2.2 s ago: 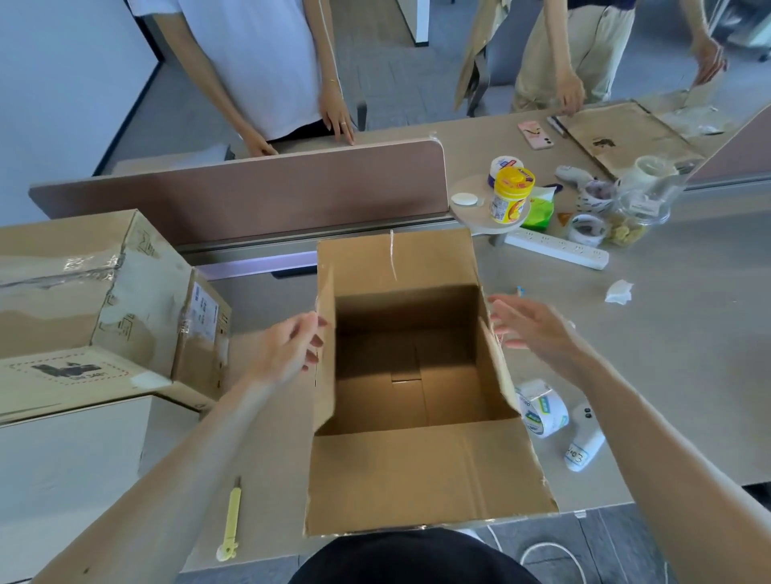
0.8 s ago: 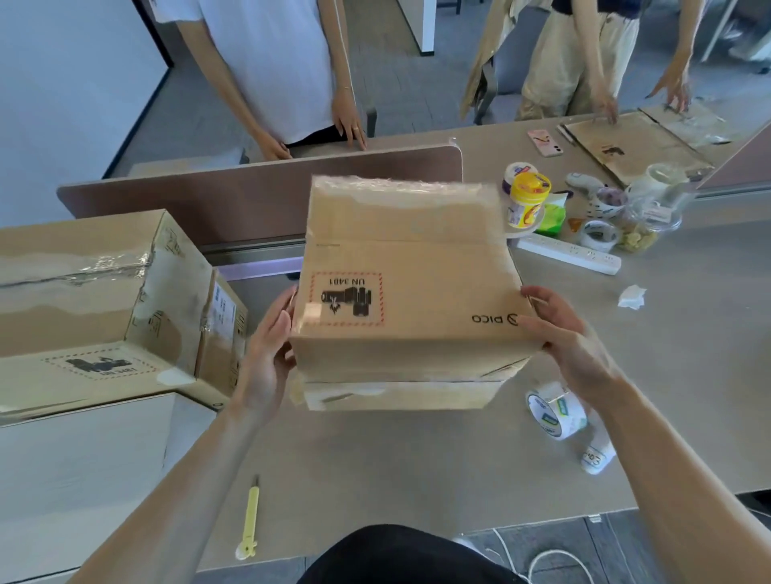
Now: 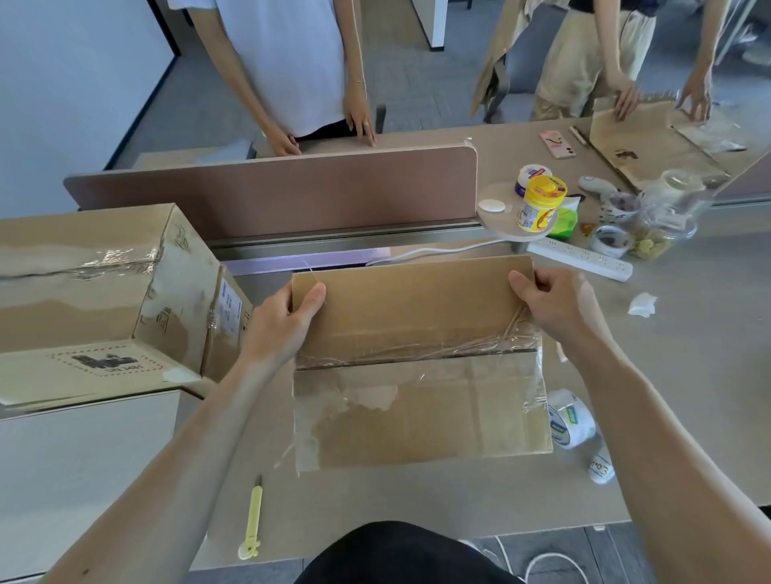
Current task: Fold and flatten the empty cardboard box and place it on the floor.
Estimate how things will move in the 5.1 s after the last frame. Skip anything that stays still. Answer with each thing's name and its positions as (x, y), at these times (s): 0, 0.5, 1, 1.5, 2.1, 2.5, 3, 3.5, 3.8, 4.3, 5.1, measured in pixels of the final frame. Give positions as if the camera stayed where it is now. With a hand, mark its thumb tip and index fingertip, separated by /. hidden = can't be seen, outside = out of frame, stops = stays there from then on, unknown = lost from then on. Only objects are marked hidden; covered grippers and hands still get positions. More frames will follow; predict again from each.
brown PICO cardboard box: (418, 361) (417, 353) (416, 361) (410, 360) (405, 405) (407, 385) (404, 392) stops
yellow utility knife: (253, 520) (253, 520) (253, 520) (253, 520) (253, 520) (253, 520) (253, 520) (248, 506) (249, 510) (255, 453) (336, 366)
left hand: (321, 284)/(323, 295) (320, 293)/(323, 306) (328, 309)/(331, 314) (323, 319)/(320, 302) (333, 359)/(332, 353) (338, 339)/(331, 333) (287, 407)/(288, 413) (260, 507)/(251, 507) (256, 497)/(252, 501) (255, 447)/(257, 437) (316, 371)/(311, 360)
right hand: (510, 271)/(510, 292) (491, 298)/(484, 277) (497, 299)/(489, 321) (500, 313)/(494, 326) (482, 363)/(479, 378) (473, 337)/(485, 348) (355, 381)/(349, 353) (337, 395)/(334, 371) (337, 397)/(335, 371) (338, 388)/(335, 373) (339, 351)/(334, 365)

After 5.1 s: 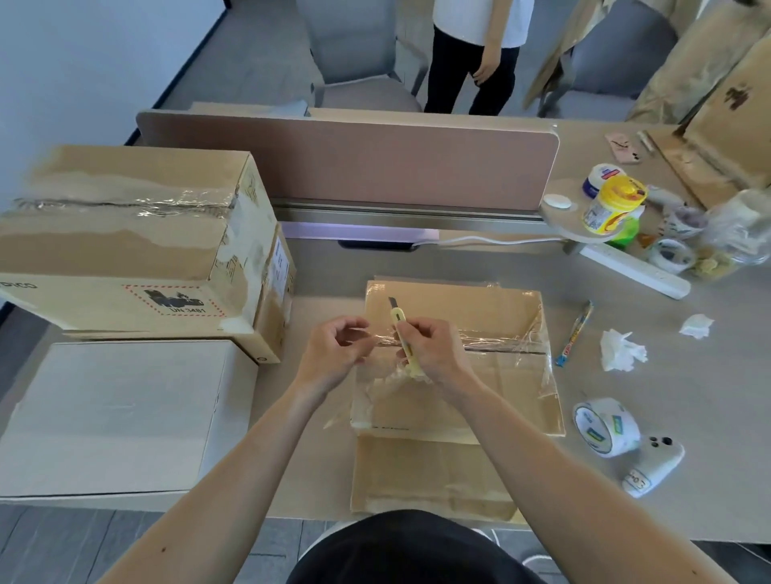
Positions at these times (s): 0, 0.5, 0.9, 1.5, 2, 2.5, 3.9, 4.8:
brown PICO cardboard box: (455, 376) (447, 373) (443, 372) (448, 371) (456, 371) (464, 371) (470, 370) (475, 368)
yellow utility knife: (405, 337) (387, 330) (371, 338) (373, 338) (399, 340) (441, 340) (536, 344) (595, 344)
left hand: (374, 341)/(370, 329) (373, 357)/(369, 325) (378, 362)/(378, 315) (393, 374)/(380, 315) (402, 376)/(380, 314) (407, 365)/(383, 312) (450, 357)/(430, 298) (508, 369)/(487, 300)
right hand: (400, 324)/(393, 338) (400, 335)/(401, 350) (388, 343)/(391, 358) (387, 340)/(400, 357) (408, 337)/(420, 350) (449, 336)/(462, 343) (534, 333)/(521, 336) (587, 335)/(575, 340)

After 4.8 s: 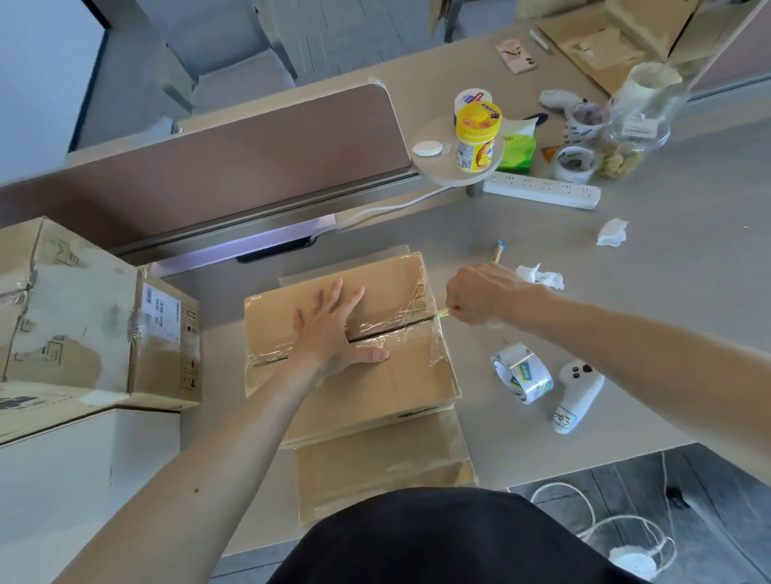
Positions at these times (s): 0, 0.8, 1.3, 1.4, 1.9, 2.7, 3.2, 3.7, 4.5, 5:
yellow utility knife: (445, 313) (457, 304) (445, 308) (450, 305) (447, 310) (452, 329) (452, 344) (465, 355) (293, 346) (226, 362)
left hand: (389, 355)/(360, 287) (387, 342)/(379, 277) (382, 338)/(385, 271) (382, 336)/(386, 271) (384, 338)/(386, 269) (387, 345)/(385, 267) (384, 345)/(384, 268) (379, 341)/(381, 270) (289, 346)/(308, 348) (219, 355)/(242, 362)
right hand: (457, 296)/(453, 303) (467, 306)/(481, 327) (458, 312)/(456, 335) (461, 310)/(459, 334) (461, 315)/(461, 337) (463, 331)/(467, 357) (466, 345)/(475, 371) (474, 358)/(475, 384) (287, 332)/(290, 368) (225, 348)/(230, 377)

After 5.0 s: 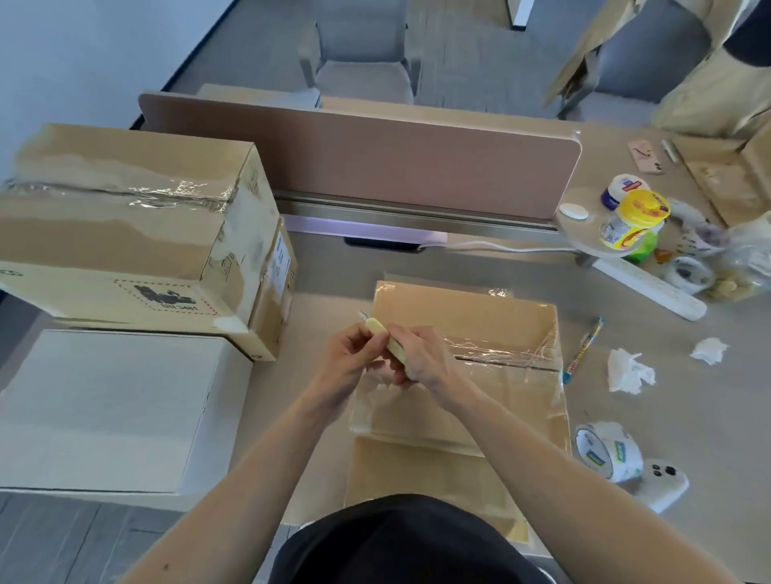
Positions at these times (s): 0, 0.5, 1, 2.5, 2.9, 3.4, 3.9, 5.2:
yellow utility knife: (385, 338) (335, 345) (350, 338) (338, 358) (338, 369) (312, 391) (287, 464) (298, 465)
left hand: (391, 330)/(391, 343) (340, 335)/(344, 340) (356, 335)/(357, 345) (346, 355)/(318, 380) (344, 367)/(321, 397) (314, 390)/(321, 403) (294, 456)/(294, 461) (445, 349)/(453, 289)
right hand: (387, 325)/(385, 354) (385, 361)/(396, 329) (385, 359)/(397, 325) (386, 356)/(400, 328) (385, 355)/(400, 328) (388, 356)/(400, 327) (391, 356)/(400, 327) (455, 394)/(462, 351)

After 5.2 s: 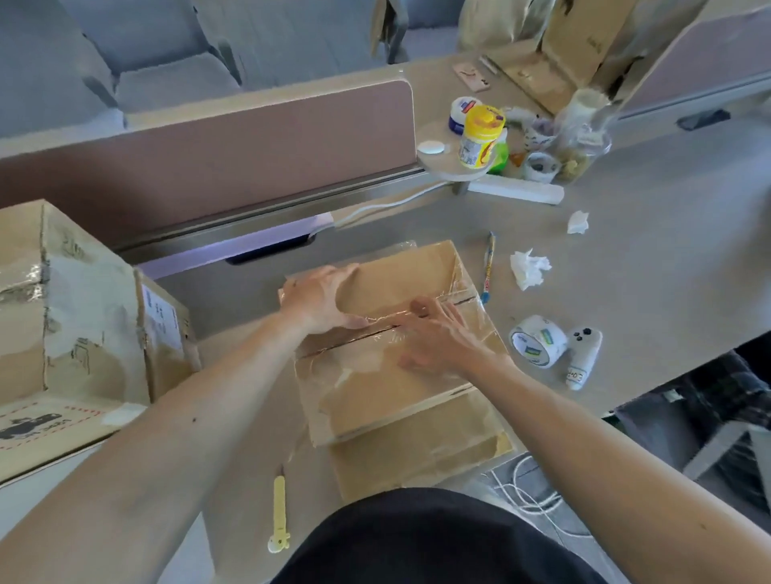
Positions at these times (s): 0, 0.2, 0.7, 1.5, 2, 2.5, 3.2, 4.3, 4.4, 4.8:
brown PICO cardboard box: (395, 352) (397, 353) (399, 354) (414, 379) (410, 375) (402, 347) (412, 357) (397, 348) stops
left hand: (370, 324)/(354, 265) (370, 324)/(354, 260) (370, 325)/(354, 259) (382, 324)/(354, 264) (363, 325)/(354, 266) (340, 240)/(331, 248) (376, 283)/(314, 257) (235, 338)/(219, 276) (244, 335)/(247, 284) (301, 274)/(282, 291)
right hand: (397, 361)/(386, 319) (395, 359)/(389, 321) (398, 362)/(407, 320) (437, 375)/(467, 321) (430, 374)/(467, 309) (438, 373)/(468, 310) (453, 350)/(472, 298) (516, 326)/(521, 363) (518, 328)/(521, 358) (510, 351)/(522, 342)

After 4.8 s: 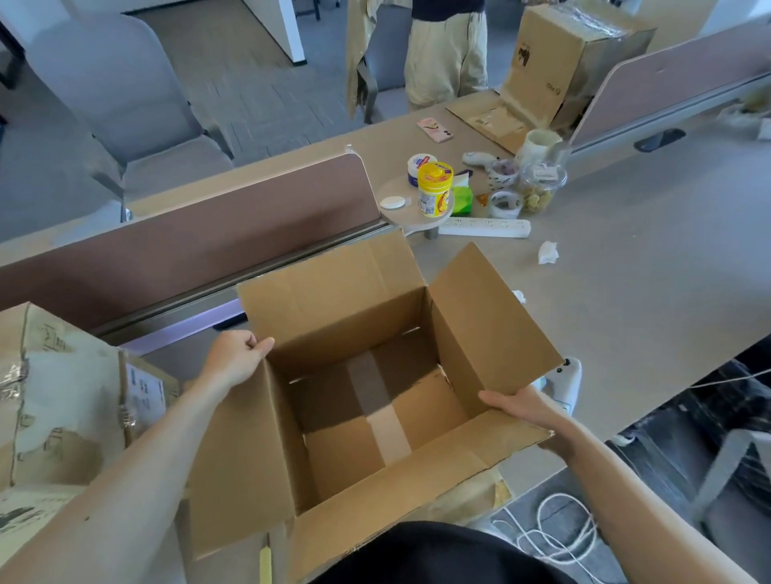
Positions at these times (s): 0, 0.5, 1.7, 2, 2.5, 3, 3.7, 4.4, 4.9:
brown PICO cardboard box: (367, 403) (367, 369) (345, 368) (343, 361) (364, 416) (372, 430) (374, 417) (367, 401) (363, 391)
left hand: (270, 339)/(251, 358) (311, 315)/(290, 339) (330, 308)/(337, 305) (280, 313)/(297, 308) (287, 398)/(278, 393) (285, 443)/(270, 436) (286, 443)/(265, 440) (320, 338)/(303, 323) (319, 339)/(301, 323)
right hand: (477, 394)/(491, 383) (456, 323)/(459, 323) (411, 332)/(439, 307) (436, 343)/(433, 357) (452, 372)/(456, 369) (430, 375)/(446, 371) (443, 380)/(456, 368) (354, 319)/(360, 297) (353, 318)/(361, 295)

